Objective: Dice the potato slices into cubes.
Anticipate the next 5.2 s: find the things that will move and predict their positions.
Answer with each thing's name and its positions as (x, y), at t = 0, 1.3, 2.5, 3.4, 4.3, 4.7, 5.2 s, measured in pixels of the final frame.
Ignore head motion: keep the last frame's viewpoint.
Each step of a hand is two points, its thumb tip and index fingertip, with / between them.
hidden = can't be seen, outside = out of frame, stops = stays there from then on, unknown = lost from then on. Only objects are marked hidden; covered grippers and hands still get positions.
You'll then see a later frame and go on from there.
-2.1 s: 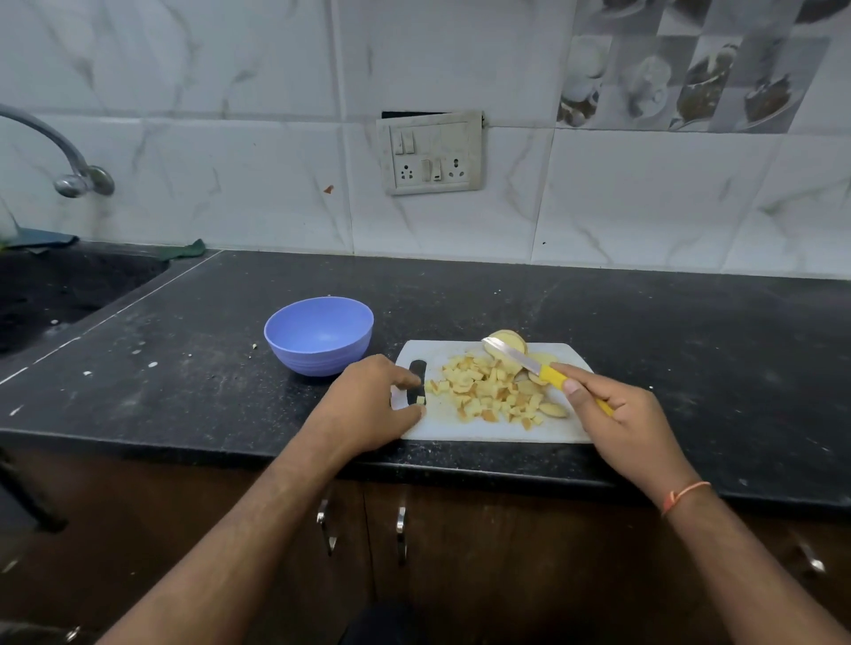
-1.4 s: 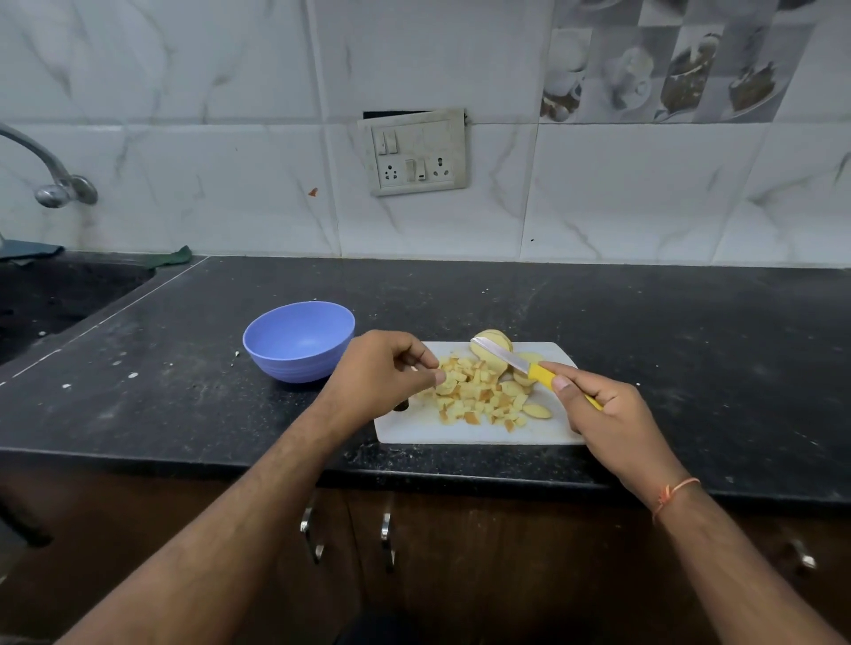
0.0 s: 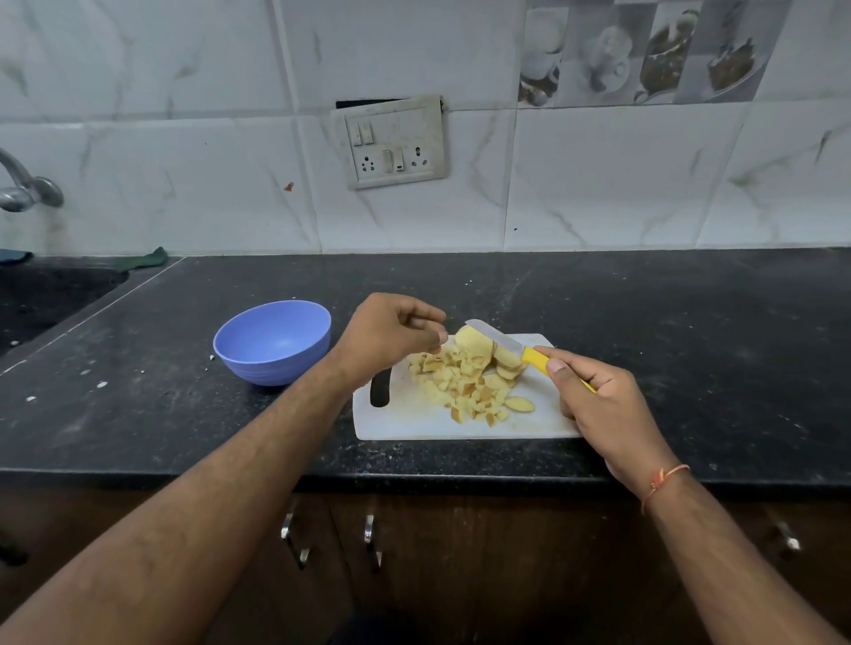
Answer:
yellow-handled knife: (528, 355) (524, 373) (528, 357) (473, 435) (455, 419) (443, 412) (416, 408)
round potato slice: (473, 342) (461, 320) (408, 368) (393, 393) (394, 406) stops
left hand: (440, 336)/(440, 323) (449, 306)/(450, 307) (399, 346)/(394, 367) (400, 409)/(395, 376) (401, 426)/(390, 373) (395, 426)/(394, 388) (395, 426)/(393, 391)
right hand: (559, 360)/(541, 345) (553, 369)/(537, 364) (557, 362)/(542, 348) (491, 453)/(485, 432) (472, 438)/(466, 415) (454, 425)/(447, 403) (419, 415)/(417, 380)

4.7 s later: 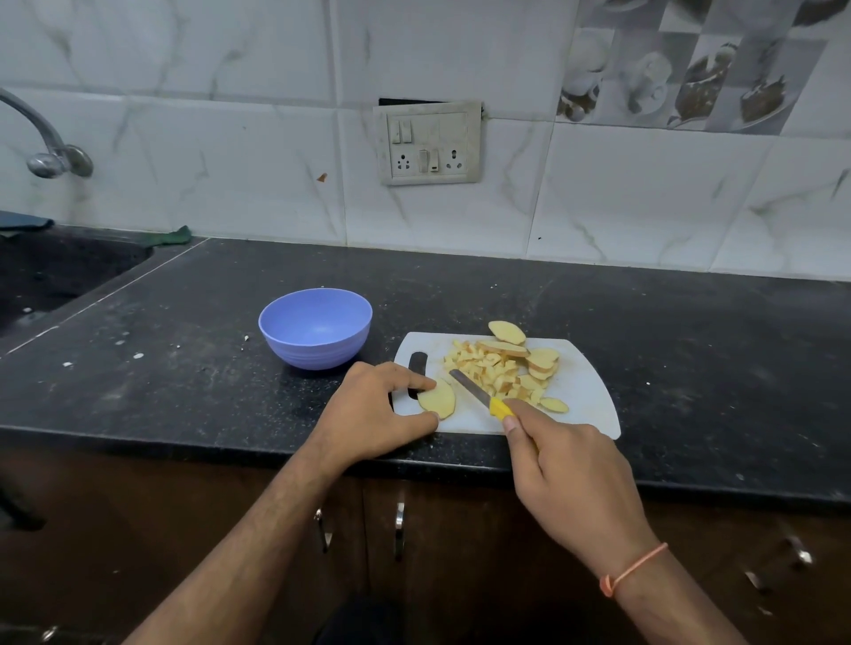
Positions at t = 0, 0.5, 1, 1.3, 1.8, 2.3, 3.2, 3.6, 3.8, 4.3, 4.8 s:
yellow-handled knife: (495, 406) (469, 399) (464, 398) (464, 414) (490, 429) (456, 405) (466, 417) (452, 417) (457, 432) (505, 446) (524, 450)
left hand: (435, 417)/(433, 381) (437, 417)/(432, 384) (437, 418)/(433, 386) (438, 416)/(431, 385) (440, 417)/(431, 385) (434, 412)/(424, 386) (436, 412)/(426, 388) (435, 409)/(424, 390) (435, 408)/(424, 390) (424, 406)/(433, 372) (431, 399)/(469, 394)
right hand: (509, 418)/(496, 397) (475, 406)/(468, 373) (465, 405)/(460, 366) (468, 429)/(463, 380) (497, 441)/(483, 399) (459, 417)/(453, 378) (468, 428)/(462, 386) (456, 441)/(453, 383) (461, 460)/(455, 397) (510, 488)/(504, 446) (527, 507)/(521, 453)

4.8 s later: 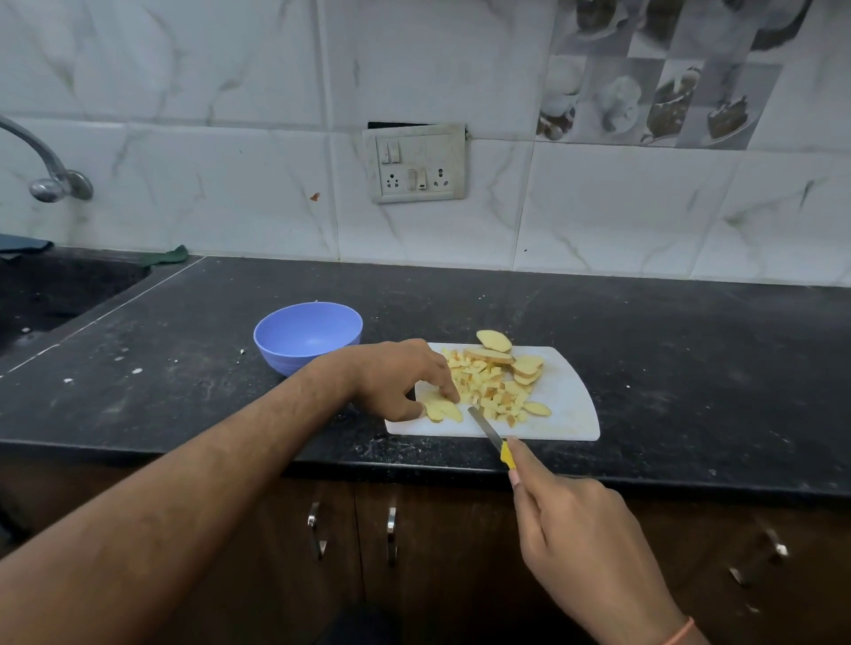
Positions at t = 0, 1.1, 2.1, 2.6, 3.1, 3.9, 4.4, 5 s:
yellow-handled knife: (505, 450) (503, 440) (470, 425) (449, 434) (484, 434) (443, 421) (471, 441) (435, 421)
round potato slice: (440, 407) (432, 408) (425, 402) (427, 403) (424, 402) (424, 402) (428, 401) (422, 405)
left hand: (419, 406)/(456, 400) (428, 415)/(446, 403) (429, 409)/(425, 391) (426, 408)/(422, 399) (433, 404)/(429, 397) (420, 408)/(416, 398) stops
right hand: (509, 503)/(503, 453) (511, 462)/(498, 412) (471, 444)/(466, 395) (455, 472)/(452, 408) (489, 458)/(485, 406) (451, 455)/(448, 397) (477, 479)/(473, 428) (443, 459)/(441, 399)

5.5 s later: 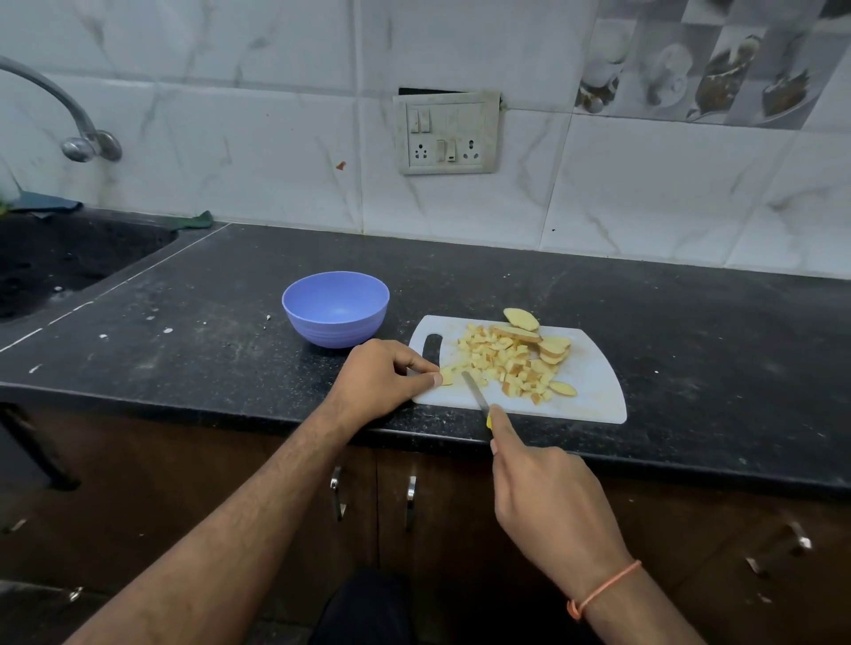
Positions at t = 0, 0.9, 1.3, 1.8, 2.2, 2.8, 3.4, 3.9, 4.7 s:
yellow-handled knife: (488, 415) (457, 406) (501, 408) (555, 346) (558, 347) (574, 339) (579, 334) (581, 334) (510, 399)
long oval potato slice: (516, 334) (516, 334) (516, 334) (516, 334) (516, 334) (516, 334) (522, 333) (488, 288) (441, 313)
left hand: (440, 379)/(440, 372) (429, 378)/(430, 376) (427, 376)/(431, 366) (431, 372)/(431, 379) (461, 338)/(465, 334) (458, 343)/(470, 319) (505, 335)/(511, 325) (464, 280)/(471, 285) (419, 316)/(434, 319)
right hand: (492, 446)/(491, 389) (465, 451)/(464, 385) (509, 449)/(501, 395) (577, 361)/(563, 332) (576, 358)/(562, 333) (595, 348)/(583, 324) (602, 347)/(588, 323) (600, 345)/(585, 323) (525, 426)/(511, 378)

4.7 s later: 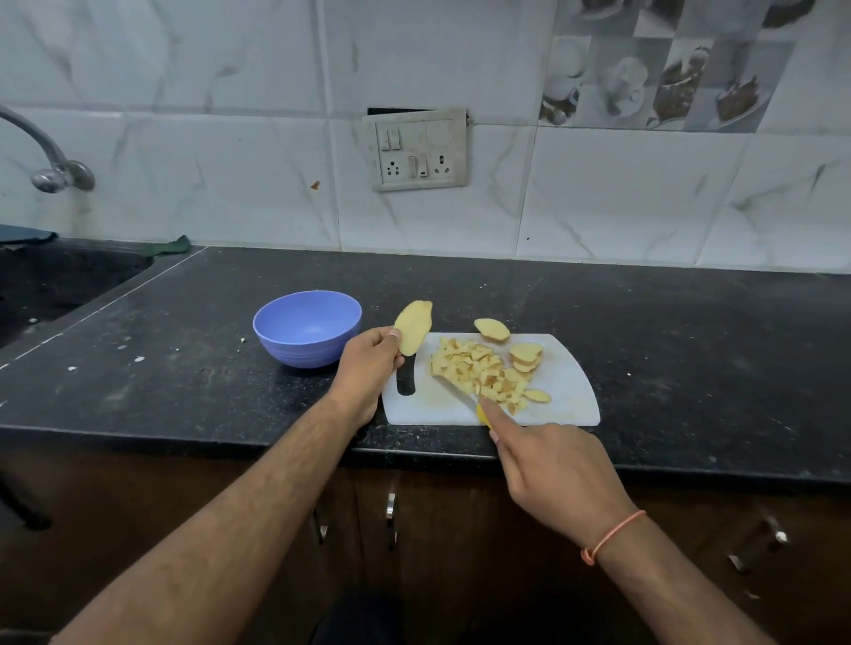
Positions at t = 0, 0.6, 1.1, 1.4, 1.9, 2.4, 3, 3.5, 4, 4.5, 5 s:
yellow-handled knife: (480, 411) (490, 403) (481, 394) (461, 393) (451, 391) (457, 421) (444, 393) (440, 406) (445, 407) (428, 387) (442, 424)
long oval potato slice: (414, 327) (400, 350) (423, 392) (422, 390) (428, 389) (429, 390) (430, 390) (430, 390) (430, 391) (424, 389) (432, 390)
left hand: (392, 332)/(406, 334) (381, 334)/(400, 348) (411, 358)/(415, 347) (436, 407)/(418, 367) (433, 408)/(418, 361) (436, 407)/(418, 364) (421, 403)/(413, 364) (423, 402)/(415, 367) (422, 402)/(418, 367) (419, 402)/(414, 373) (419, 400)/(414, 373)
right hand: (495, 437)/(481, 390) (506, 416)/(492, 377) (493, 401)/(483, 366) (469, 397)/(461, 362) (458, 394)/(451, 362) (465, 444)/(459, 394) (448, 398)/(442, 361) (450, 437)/(441, 377) (450, 422)/(444, 372) (435, 407)/(429, 370) (457, 462)/(442, 394)

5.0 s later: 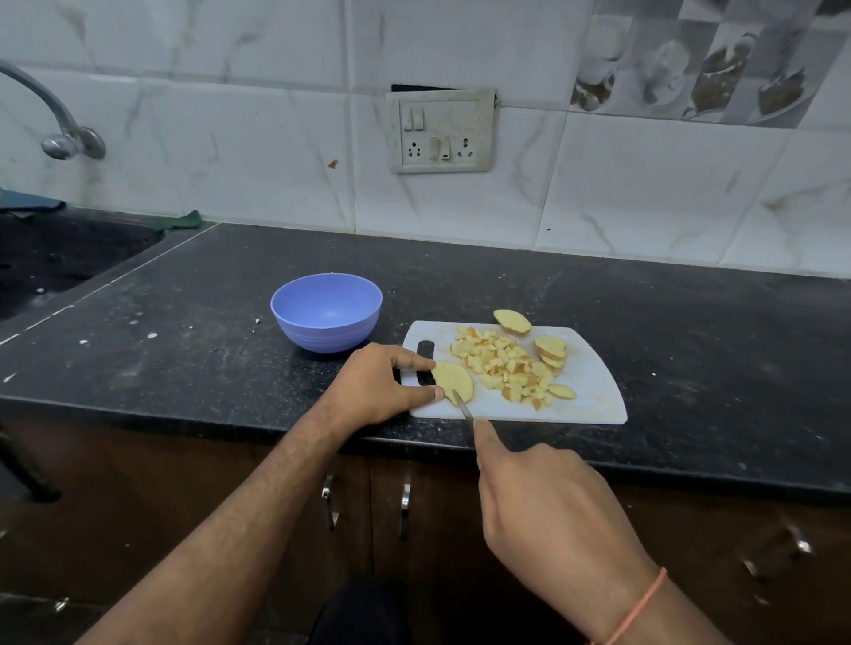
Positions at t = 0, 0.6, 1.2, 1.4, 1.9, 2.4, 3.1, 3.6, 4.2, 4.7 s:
yellow-handled knife: (471, 419) (458, 383) (448, 379) (449, 389) (500, 421) (522, 425) (499, 400) (488, 418) (467, 392) (494, 438)
left hand: (440, 391)/(435, 363) (440, 394)/(433, 362) (438, 393)/(431, 362) (438, 391)/(432, 363) (439, 391)/(433, 363) (474, 386)/(441, 348) (457, 398)/(446, 370) (454, 395)/(444, 370) (442, 398)/(434, 374) (442, 399)/(436, 374)
right hand: (486, 459)/(472, 387) (464, 401)/(462, 352) (456, 409)/(455, 352) (461, 428)/(456, 363) (507, 454)/(505, 383) (528, 449)/(523, 389) (505, 420)/(500, 367) (501, 461)/(493, 397) (473, 419)/(470, 372) (503, 469)/(494, 409)

